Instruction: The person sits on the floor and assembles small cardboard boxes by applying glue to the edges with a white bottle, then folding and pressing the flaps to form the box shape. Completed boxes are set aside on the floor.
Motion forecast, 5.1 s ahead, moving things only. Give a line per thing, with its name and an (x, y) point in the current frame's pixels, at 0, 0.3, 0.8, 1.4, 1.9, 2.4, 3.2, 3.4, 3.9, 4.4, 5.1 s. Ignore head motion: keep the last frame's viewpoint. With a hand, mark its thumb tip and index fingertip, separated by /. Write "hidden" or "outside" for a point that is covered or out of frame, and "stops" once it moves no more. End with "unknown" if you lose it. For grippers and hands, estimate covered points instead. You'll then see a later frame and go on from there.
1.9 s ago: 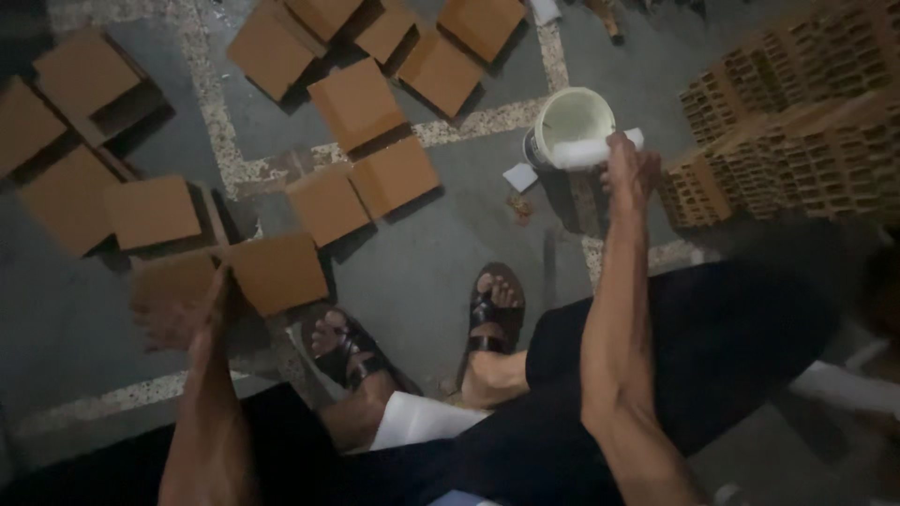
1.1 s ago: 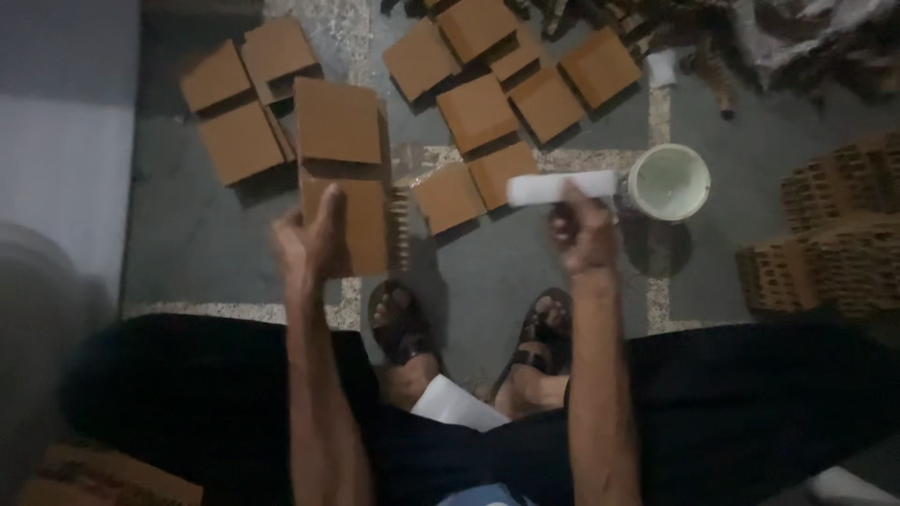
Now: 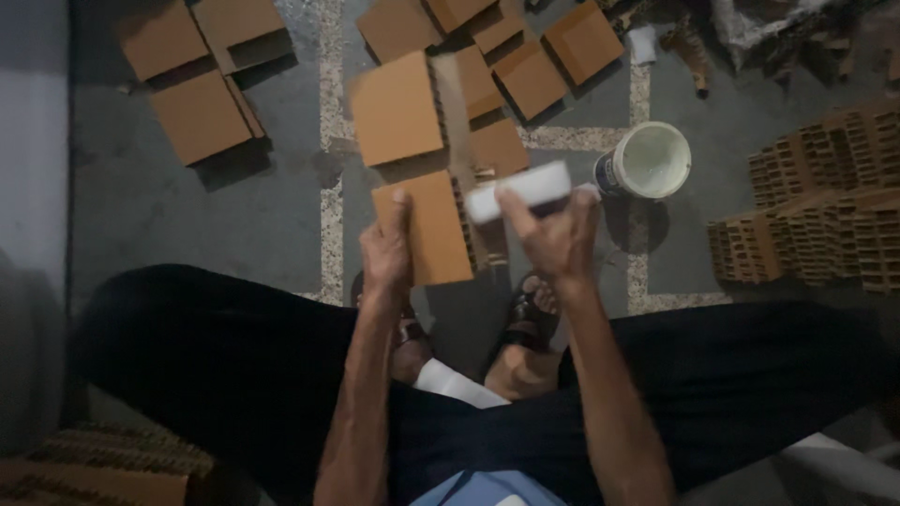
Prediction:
three-panel honeycomb cardboard piece: (419, 171) (422, 174) (447, 185) (448, 183) (442, 183) (480, 227) (482, 236) (486, 240) (476, 232) (491, 237) (484, 235)
white glue applicator: (517, 191) (523, 202) (545, 169) (552, 237) (549, 276) (571, 198) (557, 232) (579, 186) (626, 213) (653, 159) (667, 170)
left hand: (398, 196)/(417, 211) (400, 199)/(419, 213) (423, 206)/(438, 218) (424, 207)/(441, 221) (420, 206)/(441, 223) (459, 215)/(436, 185) (460, 217)/(457, 199) (463, 218)/(463, 209) (450, 212)/(452, 201) (468, 218)/(466, 203) (463, 215)/(464, 211)
right hand: (506, 197)/(518, 190) (501, 212)/(515, 194) (534, 179)/(552, 168) (543, 239)/(543, 240) (538, 281)/(540, 278) (552, 196)/(564, 192) (545, 237)/(555, 225) (564, 185)/(577, 179) (612, 218)/(624, 206) (645, 167)/(664, 160) (671, 163)/(670, 172)

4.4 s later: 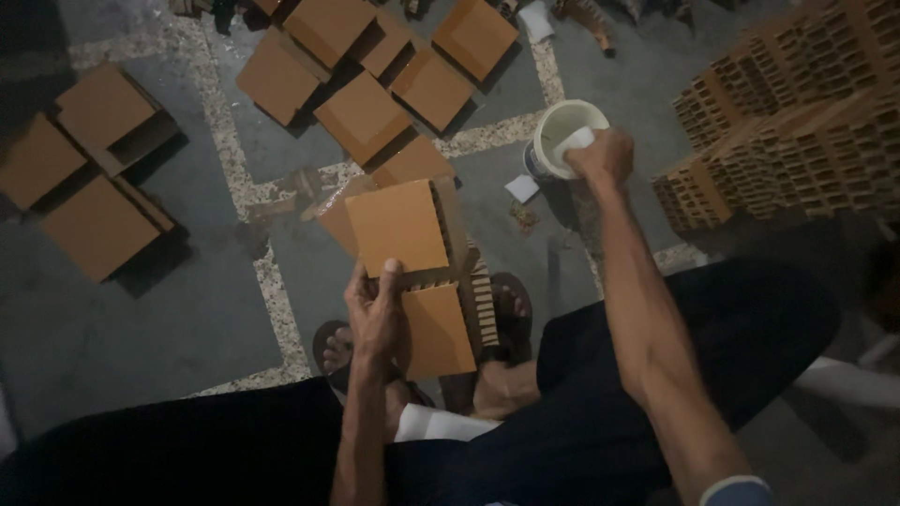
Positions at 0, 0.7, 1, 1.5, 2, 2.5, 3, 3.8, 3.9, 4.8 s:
three-panel honeycomb cardboard piece: (422, 275) (416, 274) (421, 278) (416, 278) (423, 286) (425, 287) (426, 287) (427, 290) (428, 293) (420, 283)
white glue applicator: (577, 143) (584, 159) (496, 192) (496, 242) (506, 257) (506, 253) (509, 251) (502, 272) (516, 301) (503, 278)
left hand: (392, 265)/(389, 246) (387, 262)/(391, 253) (391, 265)/(395, 253) (384, 268)/(391, 252) (393, 270)/(400, 257) (399, 271)/(400, 253) (398, 272)/(402, 253) (402, 274)/(405, 256) (400, 274)/(406, 259) (390, 271)/(396, 253)
right hand: (570, 154)/(587, 141) (585, 152)/(588, 159) (494, 201)/(505, 182) (491, 253)/(499, 238) (498, 259)/(508, 245) (501, 254)/(510, 223) (501, 250)/(509, 223) (507, 292)/(494, 259) (525, 309)/(506, 274) (517, 297)/(491, 259)

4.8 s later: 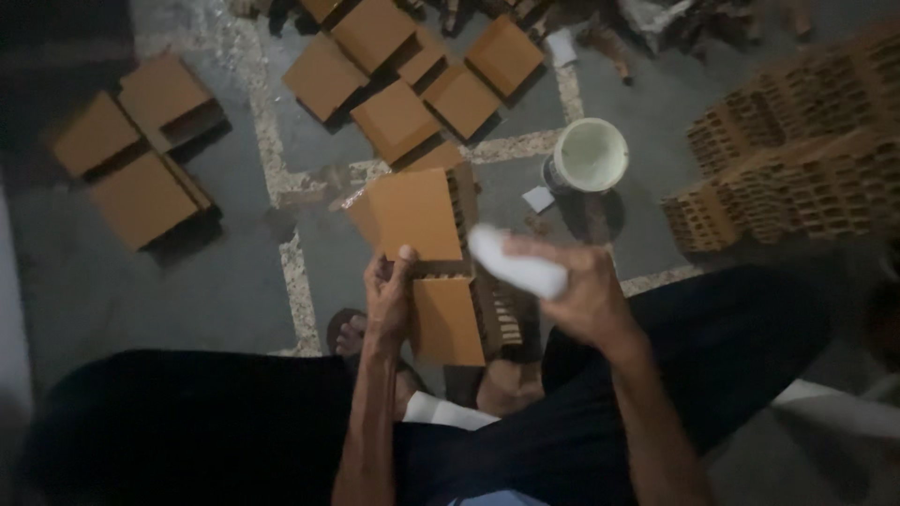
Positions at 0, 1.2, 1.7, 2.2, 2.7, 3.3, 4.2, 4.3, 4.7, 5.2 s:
three-panel honeycomb cardboard piece: (436, 267) (454, 280) (455, 280) (441, 263) (408, 245) (415, 212) (444, 223) (449, 223) (376, 188) (380, 211)
white glue applicator: (517, 261) (540, 172) (531, 189) (624, 188) (598, 159) (614, 165) (497, 269) (502, 253) (405, 232) (397, 194)
left hand: (410, 252)/(415, 238) (414, 252)/(436, 245) (415, 253)/(434, 241) (392, 245)/(420, 233) (335, 257)/(364, 232) (386, 256)/(391, 231) (419, 270)/(416, 245) (418, 270)/(422, 249) (327, 269)/(352, 270) (339, 268)/(354, 294)
right hand: (529, 281)/(507, 242) (532, 191)/(536, 164) (535, 209)/(525, 181) (622, 206)/(630, 189) (594, 166)/(609, 146) (616, 152)/(621, 162) (488, 272)/(497, 261) (488, 249)/(497, 239) (389, 249)/(411, 233) (369, 219)/(394, 171)

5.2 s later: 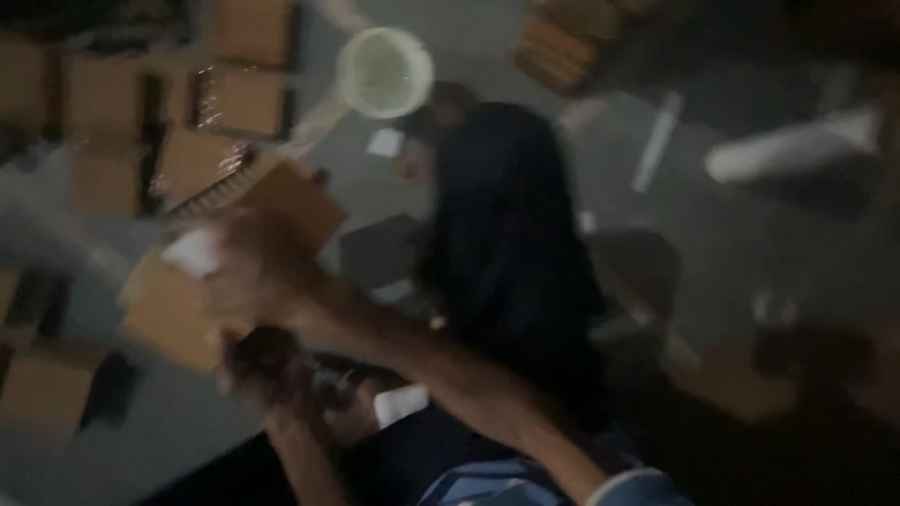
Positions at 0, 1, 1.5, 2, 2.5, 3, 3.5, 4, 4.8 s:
three-panel honeycomb cardboard piece: (225, 260) (225, 265) (333, 271) (343, 265) (347, 245) (351, 246) (349, 245) (346, 245) (365, 256)
white glue applicator: (194, 250) (327, 264) (423, 77) (411, 63) (392, 177) (368, 288) (359, 267) (365, 271) (357, 206)
left hand: (217, 336)/(249, 350) (225, 331)/(221, 295) (315, 324)/(277, 354) (317, 323)/(300, 352) (356, 302)/(347, 314) (361, 299)/(343, 311) (367, 302)/(349, 309) (362, 300)/(343, 307) (357, 296)/(362, 303)
right hand: (177, 294)/(175, 231) (308, 274)/(317, 246) (410, 81)/(422, 67) (403, 65)/(429, 46) (387, 175)/(400, 173) (359, 295)/(379, 278) (346, 272)/(360, 264) (356, 279)/(366, 261) (341, 212)/(356, 208)

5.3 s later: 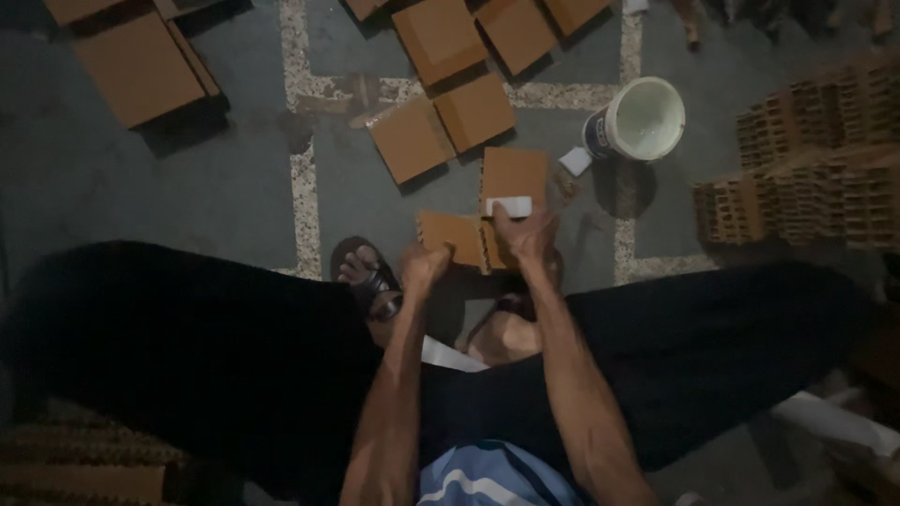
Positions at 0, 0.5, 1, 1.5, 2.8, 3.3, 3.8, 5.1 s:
three-panel honeycomb cardboard piece: (489, 225) (485, 226) (486, 226) (487, 224) (456, 227) (453, 230) (455, 227) (458, 223)
white glue applicator: (509, 207) (496, 170) (500, 153) (498, 204) (506, 201) (481, 212) (512, 233) (495, 203)
left hand: (446, 242)/(439, 259) (449, 248)/(432, 261) (447, 249)/(432, 261) (450, 244)/(435, 256) (412, 217)/(397, 187) (415, 216)/(398, 182) stops
right hand: (497, 204)/(515, 191) (487, 166)/(495, 169) (491, 154)/(501, 163) (489, 208)/(502, 202) (490, 204)/(501, 189) (473, 217)/(489, 211) (502, 247)/(510, 233) (483, 211)/(494, 194)

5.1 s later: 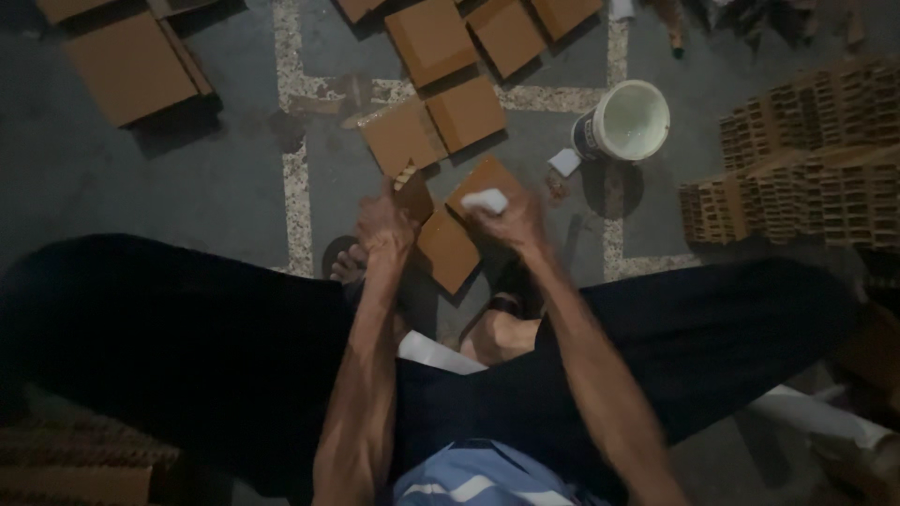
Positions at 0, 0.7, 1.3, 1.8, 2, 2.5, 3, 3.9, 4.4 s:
white glue applicator: (484, 201) (491, 213) (509, 214) (548, 195) (661, 168) (632, 174) (595, 172) (586, 182) (586, 182)
left hand: (409, 219)/(391, 183) (403, 215)/(388, 183) (405, 218)/(387, 183) (402, 216)/(385, 185) (396, 215)/(382, 187) (399, 220)/(383, 191) (394, 216)/(382, 188) (394, 208)/(390, 181) (412, 196)/(401, 171)
right hand: (472, 209)/(482, 193) (478, 222)/(494, 203) (499, 224)/(509, 213) (530, 202)/(549, 198) (635, 168)/(648, 149) (610, 187)/(615, 179) (580, 188)/(571, 187) (484, 221)/(509, 173) (465, 239)/(476, 212)

